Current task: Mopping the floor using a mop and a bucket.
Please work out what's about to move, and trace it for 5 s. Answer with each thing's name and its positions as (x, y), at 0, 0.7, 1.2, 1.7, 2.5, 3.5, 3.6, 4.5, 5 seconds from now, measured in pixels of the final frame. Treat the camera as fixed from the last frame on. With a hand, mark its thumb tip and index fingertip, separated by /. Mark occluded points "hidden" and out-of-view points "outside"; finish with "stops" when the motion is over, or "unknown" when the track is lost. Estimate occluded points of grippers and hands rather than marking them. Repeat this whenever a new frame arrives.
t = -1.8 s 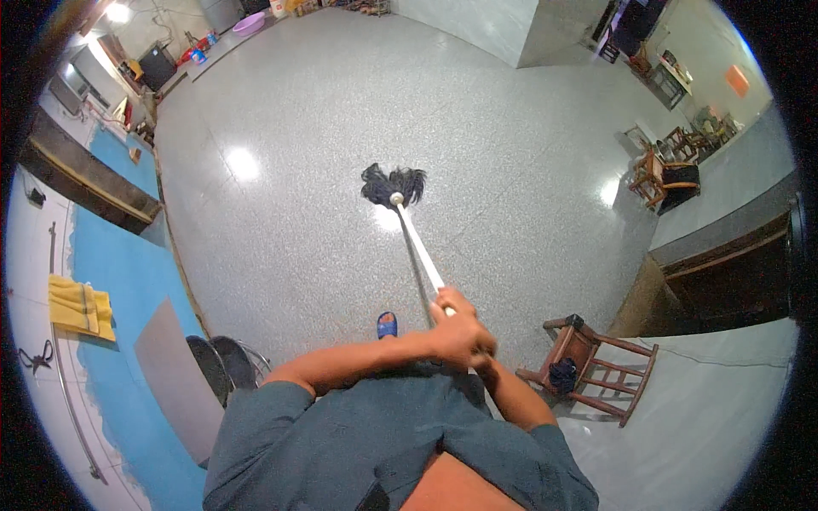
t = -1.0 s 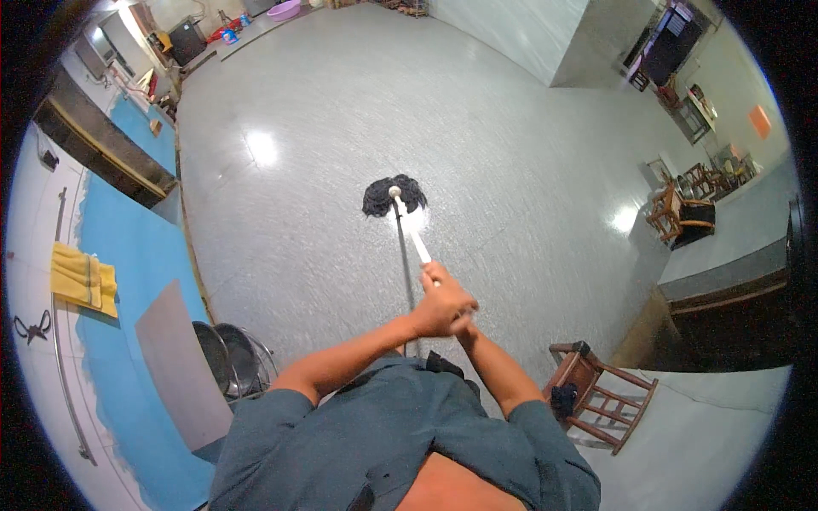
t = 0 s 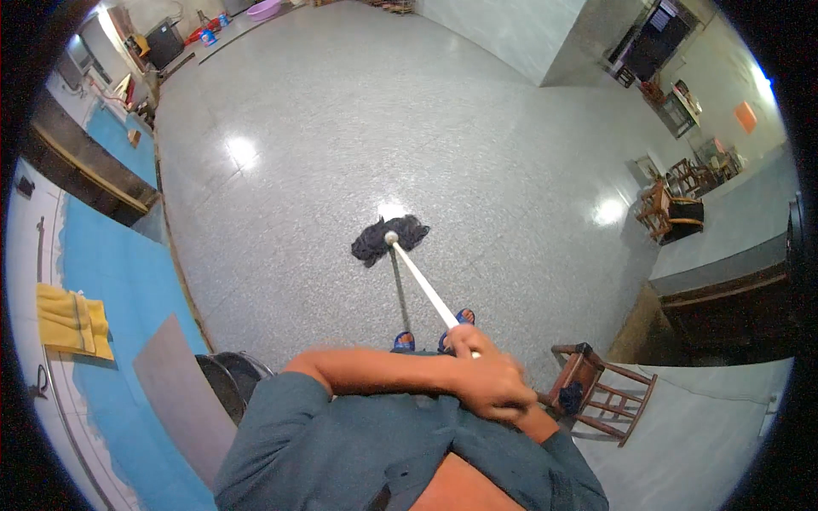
black string mop with white handle: (423, 282) (422, 243) (445, 256) (427, 204) (498, 251) (564, 297) (559, 293) (535, 222) (564, 285)
left hand: (513, 415)/(515, 403) (492, 343)/(496, 337) (531, 381)/(541, 378) (461, 284)/(465, 280) (568, 380)/(562, 374) (569, 334)/(576, 328) (561, 333)/(568, 328) (575, 278)/(583, 264) (481, 302)/(479, 298)
right hand: (448, 342)/(448, 341) (445, 297)/(451, 293) (471, 321)/(474, 321) (426, 260)/(434, 257) (516, 323)/(516, 320) (606, 351)/(600, 356) (602, 351)/(596, 358) (540, 282)/(537, 284) (616, 349)/(609, 354)

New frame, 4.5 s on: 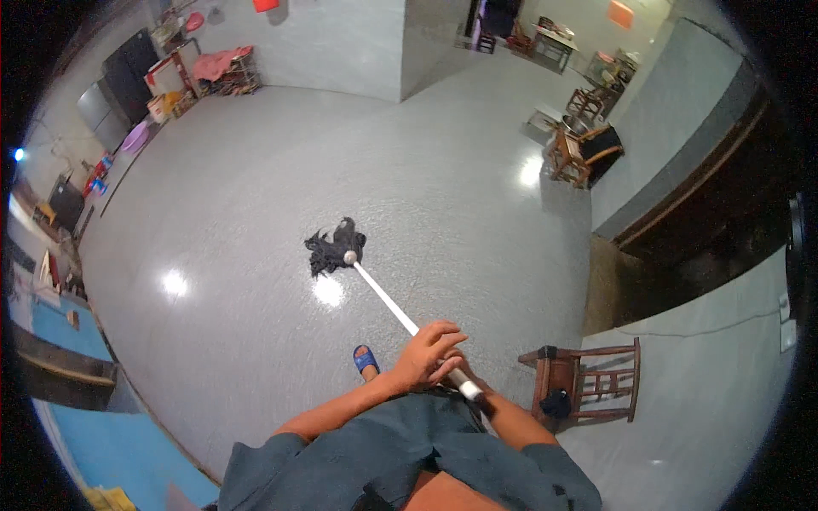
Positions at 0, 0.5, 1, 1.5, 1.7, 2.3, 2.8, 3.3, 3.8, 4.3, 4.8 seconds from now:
black string mop with white handle: (394, 308) (458, 352) (353, 250) (382, 290) (407, 304) (315, 241) (393, 261) (445, 310) (360, 204) (452, 269) (451, 259)
left hand: (455, 355)/(459, 336) (398, 384)/(396, 379) (337, 396)/(335, 393) (334, 373)/(334, 373) (342, 350)/(341, 349) (325, 371)/(323, 371) (345, 362)/(341, 363) (369, 348)/(368, 346) (338, 363)/(338, 364) (361, 342)/(358, 343) (378, 338)/(377, 338)
right hand: (434, 356)/(433, 358) (546, 392)/(541, 398) (381, 283)/(382, 278) (444, 337)/(444, 331) (501, 334)/(495, 334) (354, 255)/(349, 256) (486, 273)/(481, 275) (550, 357)/(543, 356) (404, 224)/(405, 220) (548, 300)/(550, 300) (517, 291)/(513, 290)

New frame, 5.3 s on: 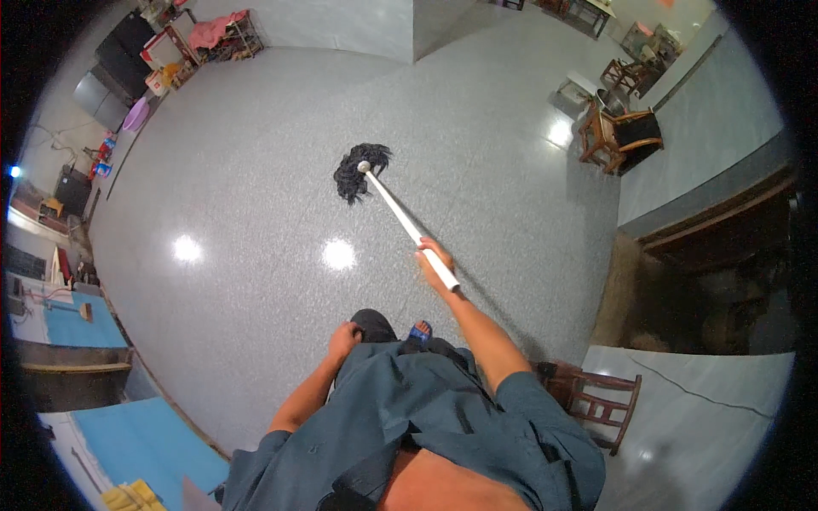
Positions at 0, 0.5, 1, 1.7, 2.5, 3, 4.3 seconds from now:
black string mop with white handle: (397, 211) (484, 291) (430, 212) (417, 217) (371, 157) (418, 157) (409, 117)
left hand: (360, 335)/(360, 330) (377, 323)/(377, 318) (364, 306)/(363, 303) (353, 283)/(354, 282) (358, 287)/(357, 288) (365, 277)/(363, 279) (388, 253)/(386, 254)
right hand: (420, 258)/(423, 251) (569, 351)/(569, 345) (487, 253)/(483, 248) (487, 266)/(485, 265) (423, 167)/(417, 169) (503, 166)/(506, 166) (452, 141)/(449, 138)

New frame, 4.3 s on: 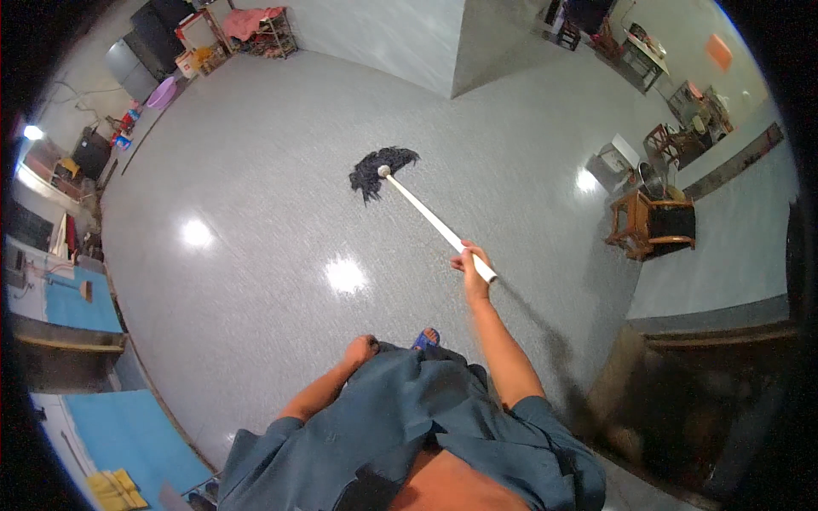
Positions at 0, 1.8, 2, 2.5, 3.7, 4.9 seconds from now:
black string mop with white handle: (426, 213) (466, 264) (493, 311) (432, 213) (424, 245) (469, 313)
left hand: (379, 348)/(378, 345) (393, 319)/(394, 317) (404, 314)/(403, 312) (382, 315)/(383, 313) (374, 324)/(374, 324) (379, 291)/(377, 289)
right hand: (468, 254)/(467, 246) (519, 332)/(518, 326) (574, 386)/(563, 383) (485, 258)/(480, 255) (500, 295)/(498, 290) (517, 437)/(521, 435)

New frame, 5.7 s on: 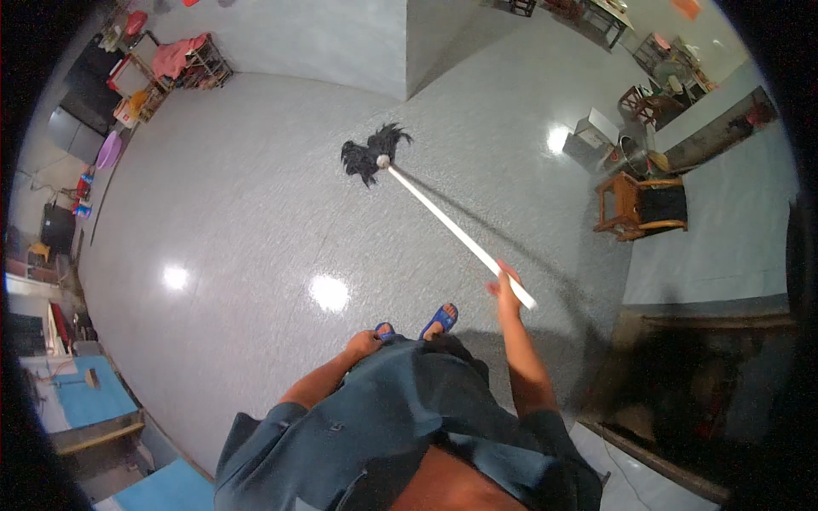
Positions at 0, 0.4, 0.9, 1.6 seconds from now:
black string mop with white handle: (444, 218) (502, 320) (455, 236) (507, 254)
left hand: (380, 343)/(379, 341) (404, 319)/(404, 318) (407, 315)/(407, 313) (429, 300)/(429, 297)
right hand: (502, 273)/(501, 265) (603, 400)/(598, 395) (526, 280)/(521, 273) (600, 308)/(598, 303)

